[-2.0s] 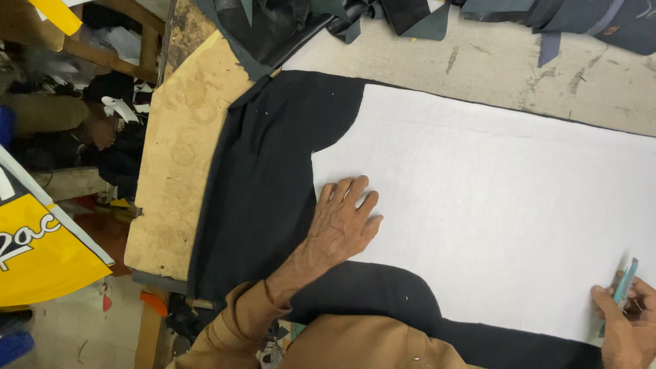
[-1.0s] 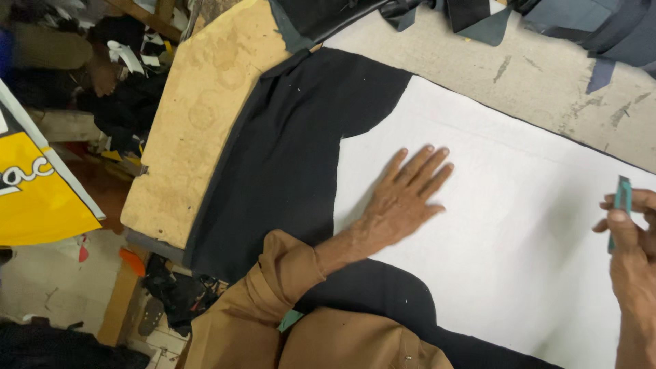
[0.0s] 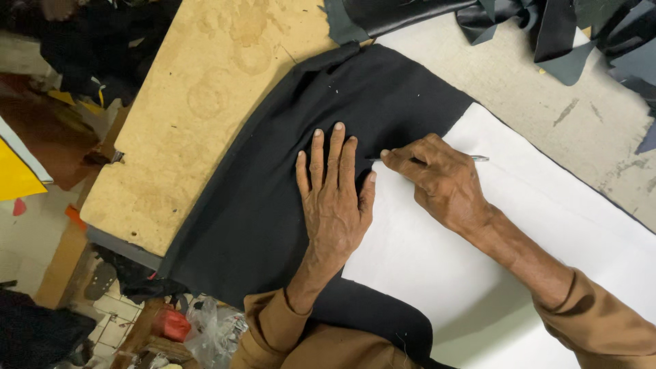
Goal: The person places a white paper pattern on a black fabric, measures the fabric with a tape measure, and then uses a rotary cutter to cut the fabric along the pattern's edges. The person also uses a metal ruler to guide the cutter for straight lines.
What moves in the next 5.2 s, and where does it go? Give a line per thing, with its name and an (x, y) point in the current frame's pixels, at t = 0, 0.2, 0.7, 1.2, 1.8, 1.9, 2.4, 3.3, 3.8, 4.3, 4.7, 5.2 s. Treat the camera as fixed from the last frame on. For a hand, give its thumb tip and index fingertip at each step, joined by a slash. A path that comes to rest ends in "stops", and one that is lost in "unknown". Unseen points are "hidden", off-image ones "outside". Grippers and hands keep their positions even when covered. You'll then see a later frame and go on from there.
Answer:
teal utility knife: (436, 159) (433, 161) (457, 155) (468, 146) (500, 102) (507, 91) (595, 19) (431, 320) outside outside outside outside
left hand: (372, 173)/(352, 140) (375, 171)/(354, 140) (376, 170)/(354, 137) (374, 171)/(351, 136) (370, 171)/(347, 139) (369, 171)/(346, 139) (371, 175)/(348, 141) (426, 310)/(440, 293) outside outside outside outside
right hand: (417, 165)/(385, 155) (415, 169)/(384, 152) (421, 166)/(404, 150) (433, 164)/(414, 149) (463, 135)/(442, 127) (471, 122)/(450, 115) (536, 63)/(503, 56) (431, 303)/(404, 308) outside outside outside outside

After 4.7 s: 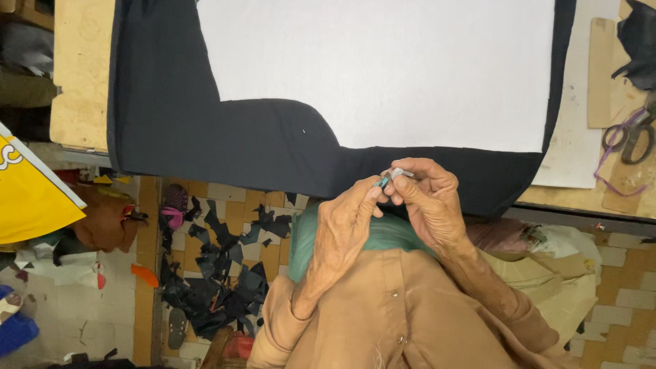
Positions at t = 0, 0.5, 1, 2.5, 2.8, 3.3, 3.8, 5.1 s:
teal utility knife: (380, 184) (392, 193) (422, 212) (481, 105) (552, 117) (581, 86) (611, 59) outside
small grey knife end cap: (401, 173) (401, 183) (438, 205) hidden hidden hidden hidden hidden
left hand: (379, 187)/(384, 176) (393, 198)/(398, 188) (421, 217)/(426, 212) (492, 64)/(493, 82) (567, 89)/(569, 104) (604, 57)/(604, 75) outside outside
right hand: (402, 180)/(397, 165) (406, 189)/(406, 179) (442, 201)/(437, 206) (497, 153)/(490, 140) (549, 143)/(523, 123) (589, 109)/(559, 89) (611, 71)/(600, 38) outside

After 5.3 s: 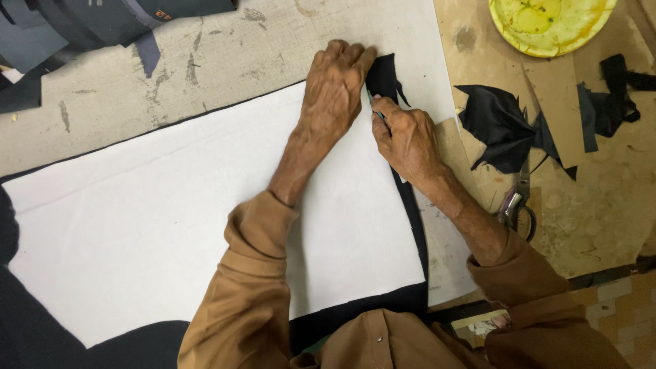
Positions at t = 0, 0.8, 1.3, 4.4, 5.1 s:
teal utility knife: (379, 115) (376, 90) (375, 94) (502, 320) (361, 303)
narrow black fabric strip: (404, 188) (405, 168) (401, 165) (455, 319) hidden
left hand: (354, 76)/(364, 52) (373, 57)/(370, 47) (376, 52)/(367, 47) (366, 242)/(340, 235) outside
right hand: (375, 115)/(375, 107) (378, 104)/(380, 82) (369, 96)/(368, 80) (500, 318)/(495, 299) (365, 312)/(358, 296)

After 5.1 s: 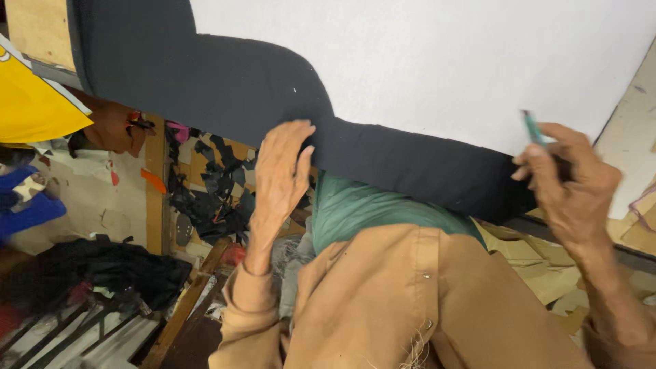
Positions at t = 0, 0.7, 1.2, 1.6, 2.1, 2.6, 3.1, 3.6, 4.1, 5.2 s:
teal utility knife: (536, 138) (368, 128) (365, 127) (404, 135) (419, 138) (506, 160) (643, 208) (472, 133) (473, 95) (230, 12)
left hand: (309, 153)/(308, 138) (333, 132)/(329, 109) (332, 131)/(329, 109) (332, 129)/(330, 109) (390, 141)/(394, 112) (395, 142)/(393, 116) (395, 144)/(389, 118) (397, 143)/(400, 112) (228, 58)/(195, 37) (230, 38)/(205, 10)
right hand: (535, 149)/(536, 130) (379, 135)/(345, 118) (372, 142)/(344, 117) (415, 147)/(380, 123) (425, 149)/(399, 129) (517, 175)/(485, 146) (643, 214)/(617, 188) (471, 140)/(469, 132) (467, 101)/(474, 91) (235, 22)/(219, 10)

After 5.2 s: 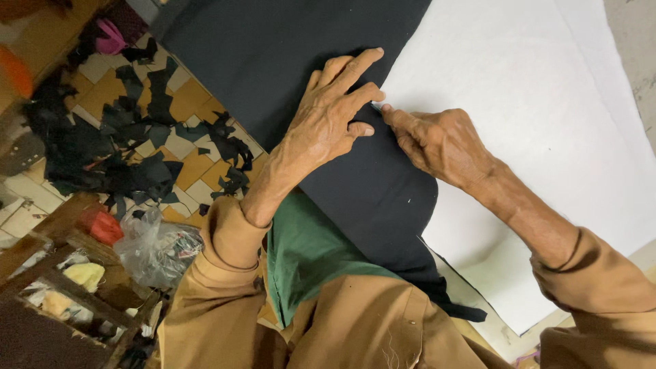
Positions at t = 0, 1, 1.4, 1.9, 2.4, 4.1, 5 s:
teal utility knife: (398, 121) (446, 204) (434, 221) (416, 253) (415, 255) (203, 136) (394, 173)
large black fabric: (287, 56) (287, 56) (287, 56) (287, 56) (287, 56) (233, 135) (270, 11)
left hand: (372, 130)/(378, 101) (406, 171)/(431, 138) (421, 191)/(443, 175) (414, 183)/(443, 171) (414, 179)/(445, 169) (128, 207)/(148, 187) unknown
right hand: (396, 132)/(387, 110) (445, 211)/(440, 186) (432, 225)/(435, 227) (410, 256)/(414, 249) (409, 269)/(412, 264) (202, 175)/(216, 116) (375, 166)/(392, 149)

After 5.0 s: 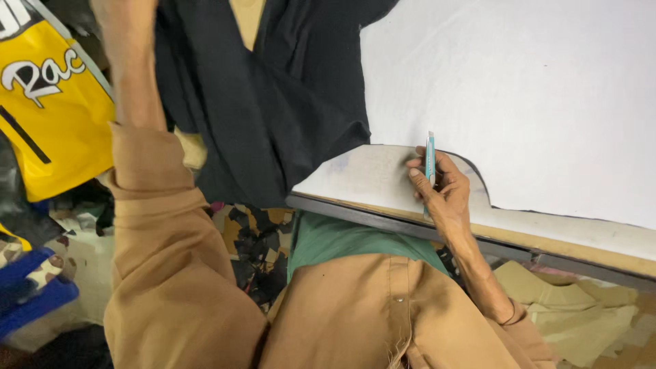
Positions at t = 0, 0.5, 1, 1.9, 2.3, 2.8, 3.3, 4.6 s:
teal utility knife: (430, 167) (417, 143) (434, 103) (364, 56) (370, 159) (408, 193) (417, 13) (389, 21)
large black fabric: (283, 129) (271, 85) (272, 84) (272, 84) (272, 84) (272, 84) (272, 84) (293, 86)
right hand: (412, 172)/(417, 151) (393, 143)/(421, 126) (422, 106)/(425, 104) (363, 64)/(362, 46) (372, 172)/(371, 142) (400, 194)/(411, 184) (418, 5)/outside (387, 14)/(393, 6)

